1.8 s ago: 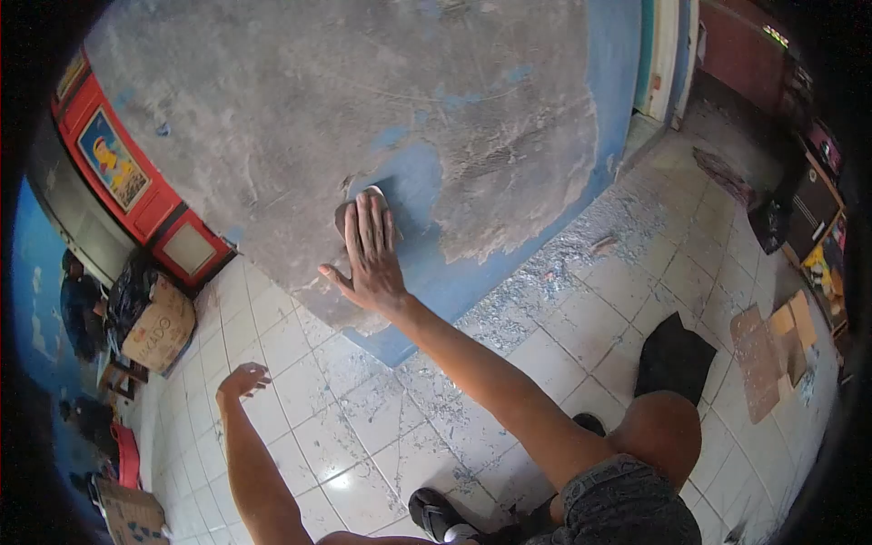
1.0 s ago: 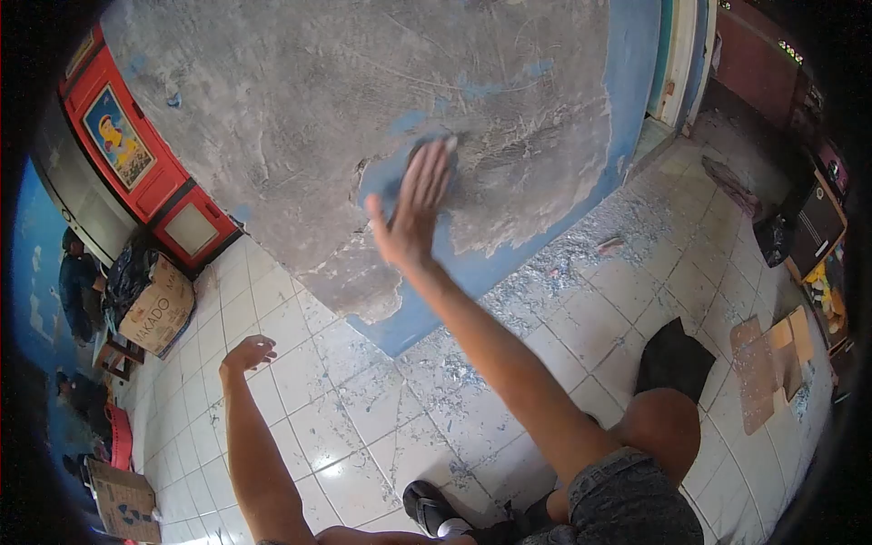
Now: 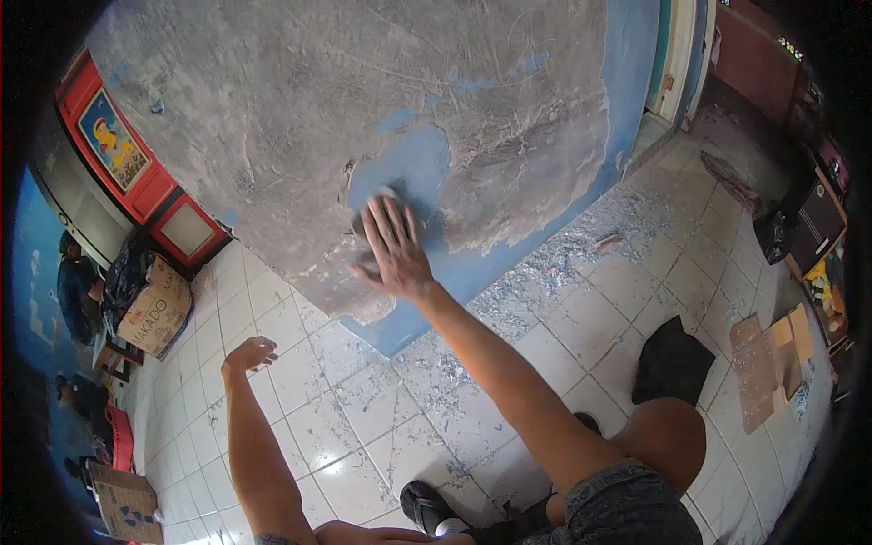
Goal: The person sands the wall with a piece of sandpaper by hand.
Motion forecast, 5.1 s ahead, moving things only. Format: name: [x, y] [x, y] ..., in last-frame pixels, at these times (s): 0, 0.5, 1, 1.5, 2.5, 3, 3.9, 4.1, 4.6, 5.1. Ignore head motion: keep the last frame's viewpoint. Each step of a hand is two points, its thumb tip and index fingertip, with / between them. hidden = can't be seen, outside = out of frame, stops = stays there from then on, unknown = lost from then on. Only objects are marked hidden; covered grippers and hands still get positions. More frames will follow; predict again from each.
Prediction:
folded piece of sandpaper: [377, 190] [376, 180] [366, 192] [386, 214] [402, 236] [401, 235] [395, 221] [382, 196] [396, 229] [395, 226]
left hand: [272, 347]/[274, 348] [275, 343]/[277, 345] [265, 356]/[268, 357] [258, 359]/[261, 363] [256, 358]/[259, 360] [258, 357]/[261, 360] [264, 351]/[266, 354] [267, 349]/[269, 351] [255, 356]/[258, 358] [243, 371]/[245, 372]

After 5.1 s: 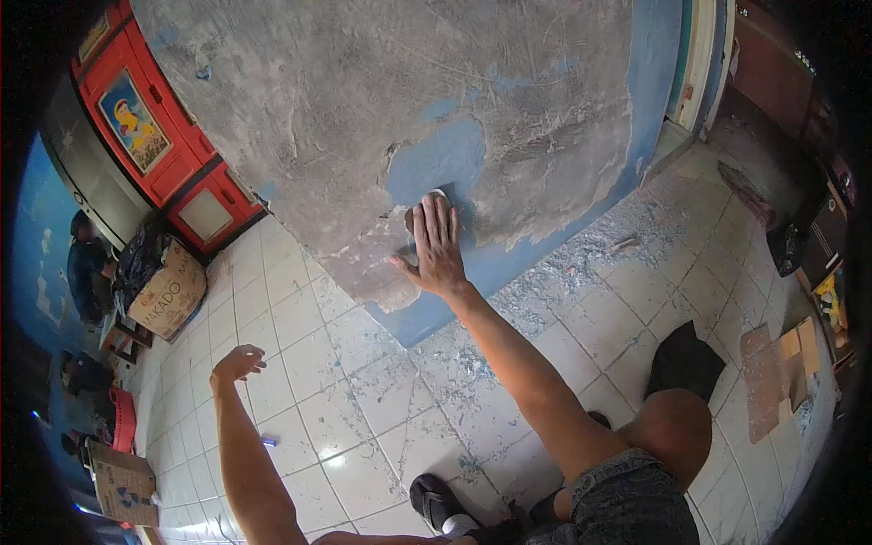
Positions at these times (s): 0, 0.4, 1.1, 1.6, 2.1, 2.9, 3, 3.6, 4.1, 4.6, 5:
folded piece of sandpaper: [428, 214] [420, 168] [432, 201] [433, 202] [429, 195] [437, 143] [432, 155] [430, 168] [434, 156] [437, 168] [422, 248]
left hand: [259, 354]/[261, 356] [261, 355]/[263, 355] [266, 349]/[268, 350] [267, 343]/[270, 343] [275, 336]/[278, 338] [283, 337]/[284, 335] stops
right hand: [388, 258]/[418, 202] [375, 223]/[411, 163] [388, 240]/[426, 190] [384, 235]/[429, 185] [377, 241]/[418, 185] [378, 192]/[431, 137] [376, 201]/[428, 149] [375, 208]/[424, 158] [380, 192]/[429, 145] [385, 200]/[432, 155] [390, 282]/[417, 238]

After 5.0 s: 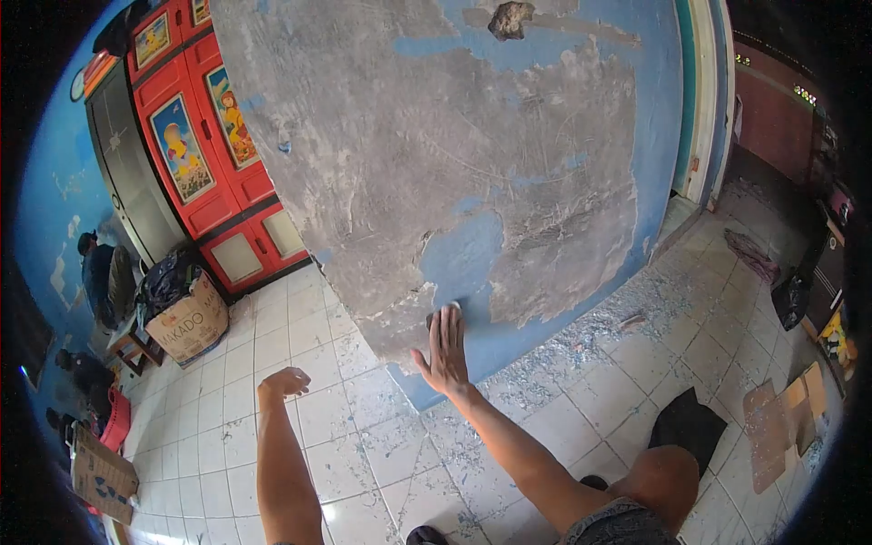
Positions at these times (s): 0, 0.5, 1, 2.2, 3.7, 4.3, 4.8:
folded piece of sandpaper: [444, 320] [456, 275] [457, 242] [464, 262] [462, 303] [454, 290] [463, 287]
right hand: [413, 346]/[441, 310] [412, 306]/[449, 267] [409, 283]/[450, 235] [423, 295]/[462, 255] [432, 340]/[443, 296] [421, 328]/[437, 283] [426, 322]/[452, 277]

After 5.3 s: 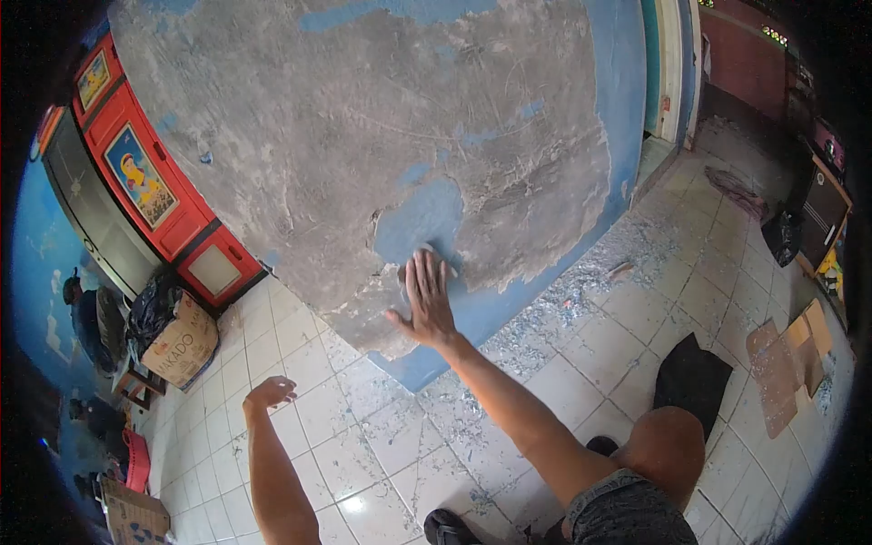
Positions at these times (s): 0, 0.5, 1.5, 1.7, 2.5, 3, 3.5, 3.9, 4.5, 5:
folded piece of sandpaper: [422, 268] [420, 265] [414, 257] [433, 207] [432, 211] [430, 247] [423, 276] [424, 279] [411, 258] [398, 266]

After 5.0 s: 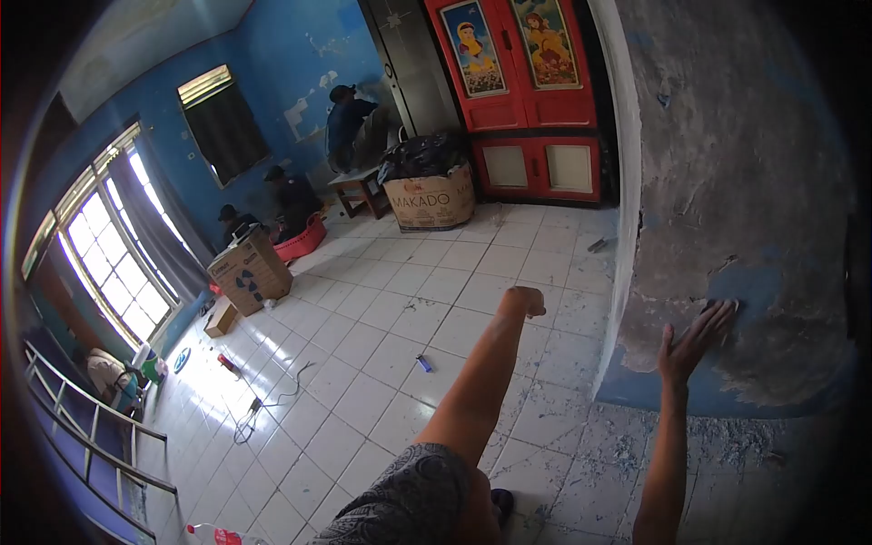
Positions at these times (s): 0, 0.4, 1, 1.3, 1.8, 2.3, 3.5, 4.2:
folded piece of sandpaper: [719, 312] [708, 320] [724, 293] [708, 331] [712, 322] [719, 297] [723, 326] [731, 316]
left hand: [537, 313]/[535, 310] [543, 315]/[539, 312] [531, 310]/[533, 304] [522, 313]/[524, 308] [526, 311]/[528, 305] [535, 310]/[538, 303] [540, 313]/[543, 304] [521, 307]/[525, 297]
right hand: [671, 320]/[722, 298] [662, 341]/[704, 311] [670, 307]/[714, 274] [665, 343]/[703, 313] [665, 337]/[705, 306] [667, 311]/[711, 280] [683, 325]/[729, 313] [681, 323]/[738, 305]

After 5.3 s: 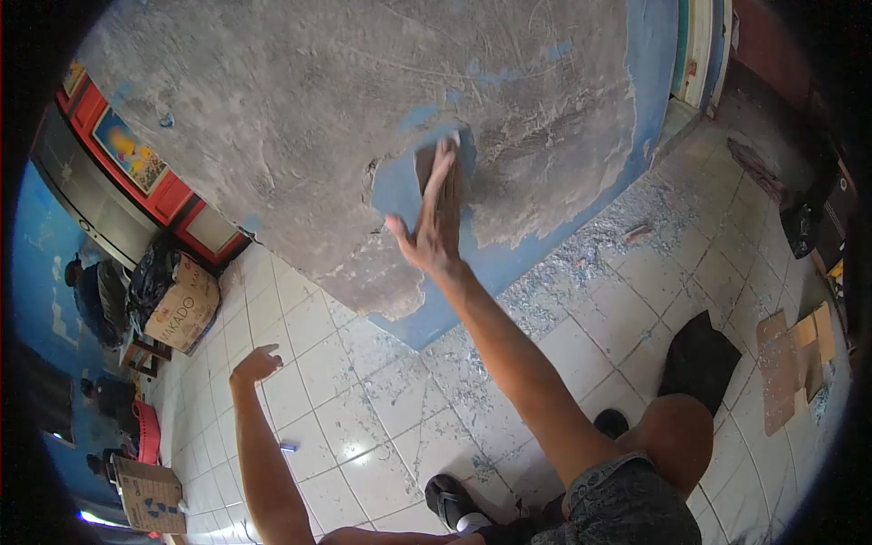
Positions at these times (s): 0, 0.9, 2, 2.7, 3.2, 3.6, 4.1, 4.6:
folded piece of sandpaper: [439, 165] [408, 230] [382, 206] [428, 171] [386, 204] [391, 213] [406, 270] [429, 280]
left hand: [280, 362]/[279, 349] [282, 358]/[282, 347] [281, 360]/[281, 352] [274, 371]/[272, 367] [283, 366]/[275, 374] [290, 361]/[283, 369] [361, 383]/[355, 384] [439, 313]/[438, 265]
right hand: [387, 228]/[451, 161] [365, 272]/[415, 206] [313, 264]/[390, 194] [357, 212]/[433, 156] [341, 259]/[387, 190] [353, 259]/[384, 202] [415, 272]/[409, 257] [446, 302]/[445, 307]

